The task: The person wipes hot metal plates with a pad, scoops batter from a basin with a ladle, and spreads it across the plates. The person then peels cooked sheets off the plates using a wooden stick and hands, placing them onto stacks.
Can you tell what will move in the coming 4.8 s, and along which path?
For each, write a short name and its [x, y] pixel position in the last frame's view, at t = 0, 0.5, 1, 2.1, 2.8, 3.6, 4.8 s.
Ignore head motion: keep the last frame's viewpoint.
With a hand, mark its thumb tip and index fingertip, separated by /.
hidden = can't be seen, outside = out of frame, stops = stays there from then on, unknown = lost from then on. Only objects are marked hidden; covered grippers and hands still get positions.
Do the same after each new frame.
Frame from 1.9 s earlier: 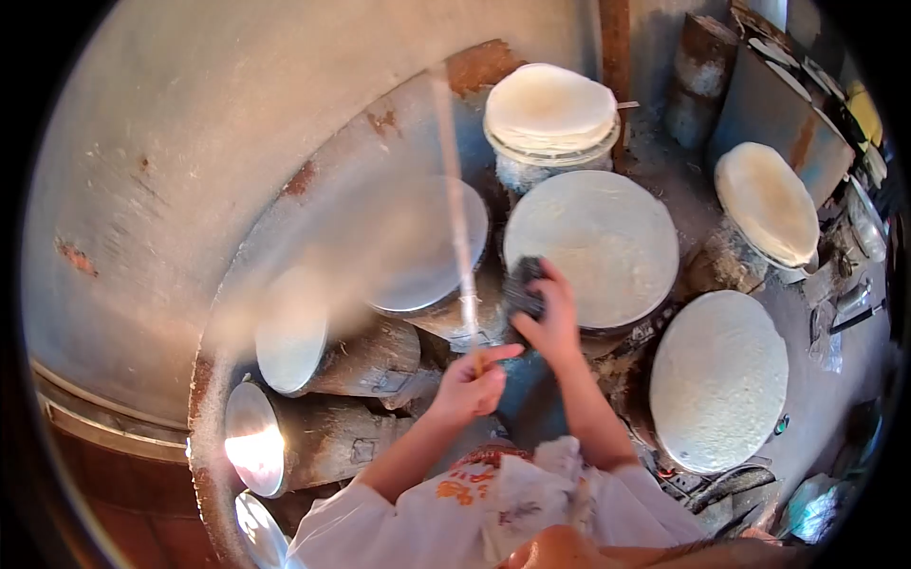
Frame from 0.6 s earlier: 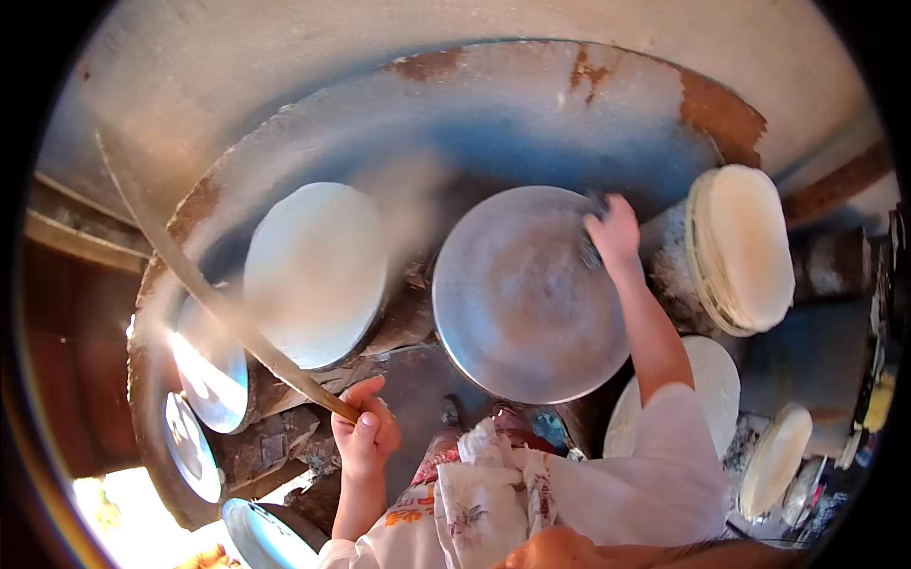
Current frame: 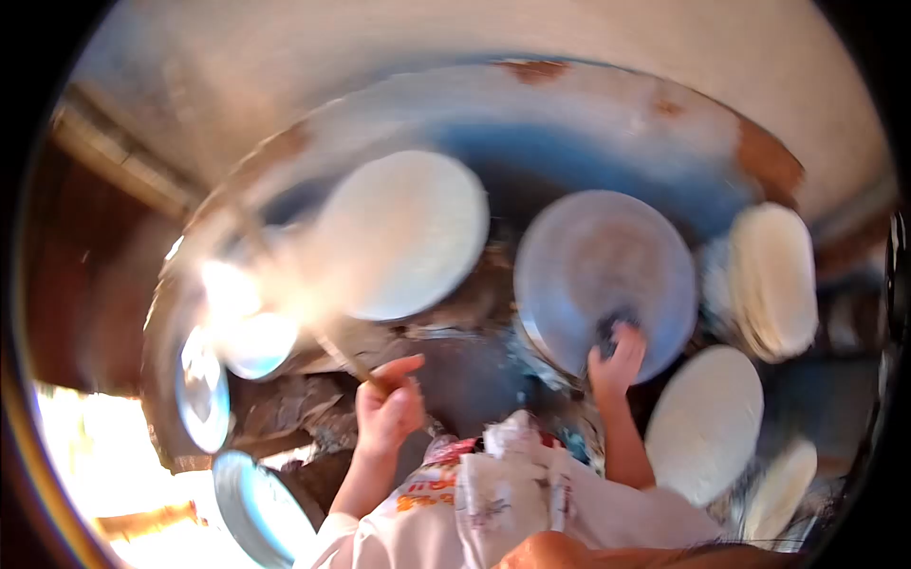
dark wiping pad: [613, 331] [286, 260] [242, 373] [219, 421] [216, 423] [427, 551] hidden
long thin wooden stick: [289, 296] [116, 387] [125, 422] [136, 502] [137, 496] [188, 431] hidden
left hand: [410, 393]/[423, 357] [187, 425]/[188, 402] [172, 416]/[174, 402] [173, 492]/[171, 482] [170, 475]/[168, 468] [276, 525]/[276, 509] [266, 481]/[258, 474]
right hand: [597, 344]/[609, 329] [286, 273]/[288, 257] [249, 365]/[241, 363] [222, 419]/[213, 413] [220, 412]/[214, 420] [430, 561]/[434, 552] [375, 524]/[368, 515]

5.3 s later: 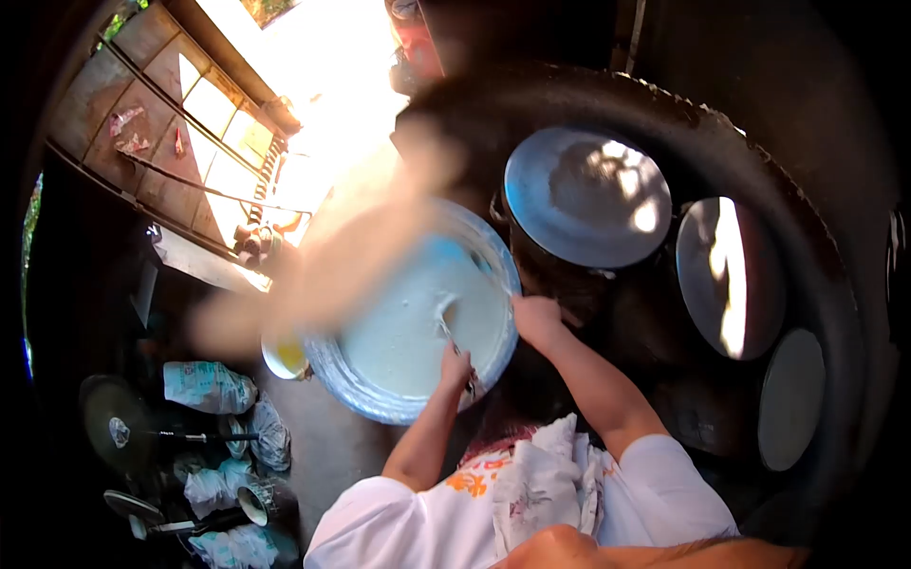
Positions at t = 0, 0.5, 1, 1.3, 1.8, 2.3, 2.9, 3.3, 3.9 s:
metal ladle: [451, 339] [480, 308] [397, 265] [254, 157] [379, 270] [782, 345] [780, 322] [759, 278] [722, 235]
flat spreading spatula with wooden handle: [494, 276] [499, 325] [477, 309] [393, 176] [464, 311] [730, 358] [763, 366] [780, 333] [775, 316]
left hand: [467, 356]/[455, 339] [484, 310]/[475, 306] [379, 301]/[373, 343] [210, 236]/[217, 290] [354, 308]/[362, 297] [781, 355]/[754, 375] [774, 353]/[781, 325] [748, 299]/[758, 283] [719, 254]/[725, 235]
right hand: [526, 317]/[522, 308] [516, 344]/[512, 330] [517, 370]/[507, 327] [477, 336]/[462, 259] [497, 384]/[485, 365] [672, 423]/[697, 411] [729, 395]/[741, 390] [750, 366]/[765, 360] [751, 350]/[758, 343]

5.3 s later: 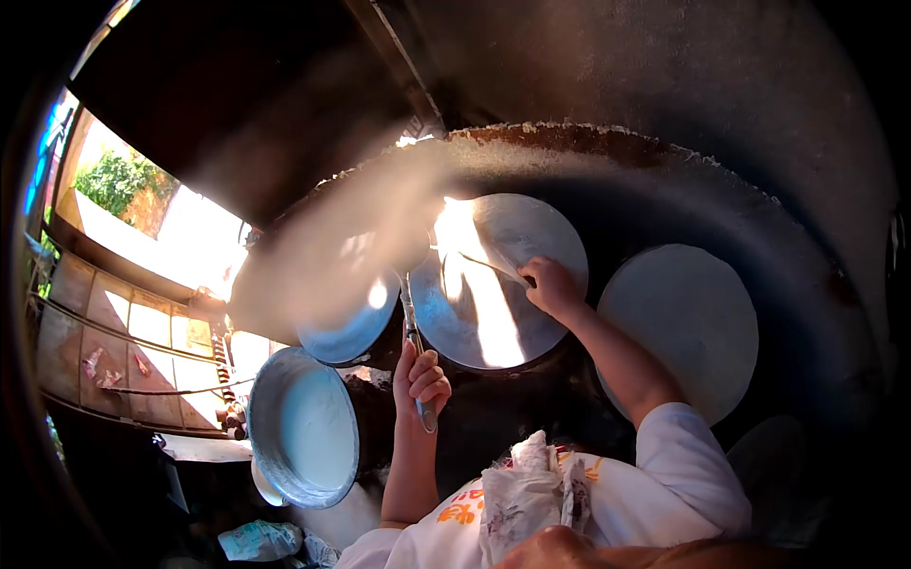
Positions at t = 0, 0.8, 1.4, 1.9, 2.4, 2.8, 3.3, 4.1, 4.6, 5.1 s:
metal ladle: [407, 306] [379, 317] [388, 369] [396, 350] [295, 391] [295, 383] [386, 373] [452, 370] [272, 353] [315, 317]
flat spreading spatula with wooden handle: [491, 266] [493, 235] [543, 290] [522, 348] [435, 383] [449, 363] [508, 320] [523, 380] [461, 373] [413, 341]
left hand: [406, 344]/[407, 339] [389, 366]/[387, 351] [394, 397]/[393, 400] [383, 384]/[384, 382] [299, 402]/[289, 421] [296, 412]/[296, 401] [374, 407]/[381, 392] [462, 382]/[448, 395] [276, 358]/[270, 378] [311, 317]/[303, 333]
right hand: [534, 287]/[524, 275] [538, 268]/[524, 255] [597, 300]/[582, 287] [580, 389]/[567, 379] [425, 402]/[438, 392] [458, 401]/[468, 387] [531, 382]/[540, 368] [524, 418]/[531, 409] [477, 428]/[485, 416] [420, 404]/[426, 386]

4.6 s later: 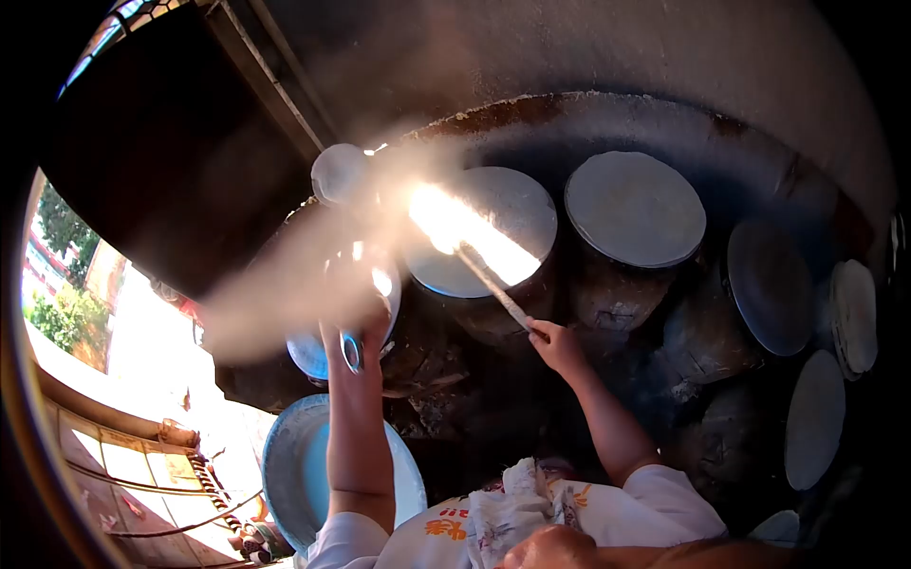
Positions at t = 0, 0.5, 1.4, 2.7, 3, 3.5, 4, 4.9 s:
metal ladle: [343, 249] [337, 297] [320, 288] [264, 329] [253, 327] [257, 336] [274, 367] [235, 412]
flat spreading spatula with wooden handle: [495, 287] [440, 281] [362, 283] [317, 288] [333, 260] [321, 281] [344, 299] [302, 386]
left hand: [346, 258]/[340, 286] [330, 302]/[326, 318] [322, 305]/[316, 292] [277, 348]/[270, 332] [271, 347]/[263, 333] [276, 350]/[265, 344] [297, 377]/[284, 373] [254, 438]/[237, 417]
right hand: [534, 330]/[533, 318] [470, 341]/[468, 320] [384, 320]/[378, 308] [354, 295]/[346, 297] [365, 265]/[356, 264] [354, 275]/[344, 275] [383, 267]/[371, 271] [316, 401]/[319, 397]

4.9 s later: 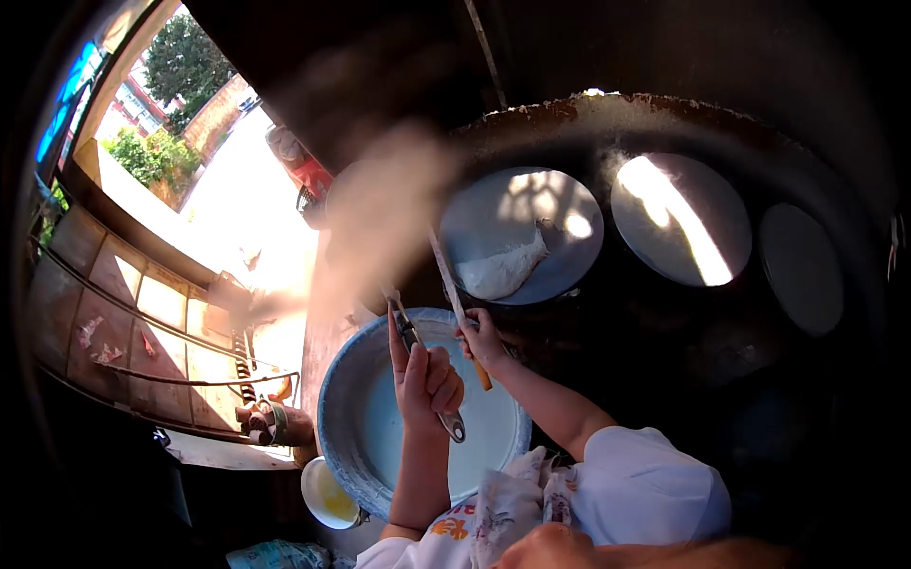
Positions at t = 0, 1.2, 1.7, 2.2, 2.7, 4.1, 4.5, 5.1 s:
metal ladle: [396, 306] [512, 254] [562, 193] [533, 237] [616, 234] hidden [882, 348] hidden
flat spreading spatula with wooden handle: [454, 299] [592, 288] [603, 237] [600, 263] [587, 313] hidden hidden hidden
left hand: [413, 350]/[391, 313] [540, 294]/[510, 258] [566, 226]/[558, 209] [541, 248]/[541, 260] [602, 247]/[606, 286] [876, 392]/[880, 382] [871, 363]/[874, 350] unknown
right hand: [466, 321]/[469, 318] [619, 322]/[610, 313] [635, 278]/[632, 265] [625, 308]/[618, 303] [617, 346]/[610, 325] [846, 456]/[852, 451] [855, 440]/[861, 432] [863, 422]/[868, 410]

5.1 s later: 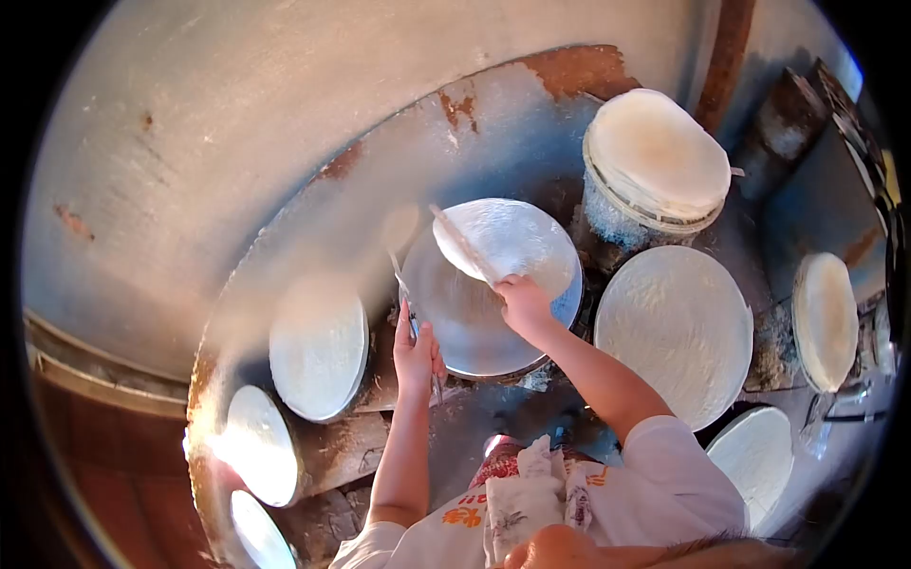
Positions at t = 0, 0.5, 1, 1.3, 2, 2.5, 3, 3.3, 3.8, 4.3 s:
metal ladle: [399, 277] [391, 296] [427, 356] [469, 356] [415, 367] [309, 400] [275, 440] [285, 436] [399, 370] [479, 348]
flat spreading spatula with wooden handle: [470, 252] [468, 263] [473, 290] [454, 278] [495, 325] [447, 362] [477, 400] [457, 396] [495, 391] [569, 324]
left hand: [428, 324]/[408, 301] [428, 345]/[401, 324] [460, 411]/[433, 386] [483, 430]/[463, 400] [433, 418]/[416, 394] [334, 448]/[343, 451] [305, 496]/[287, 455] [315, 490]/[295, 453] [414, 446]/[399, 401] [486, 390]/[482, 345]
right hand: [511, 305]/[499, 290] [529, 298]/[513, 291] [537, 306]/[525, 302] [528, 283]/[517, 281] [578, 324]/[562, 318] [479, 414]/[478, 397] [476, 432]/[477, 426] [483, 435]/[481, 423] [551, 412]/[544, 402] [565, 366]/[570, 341]

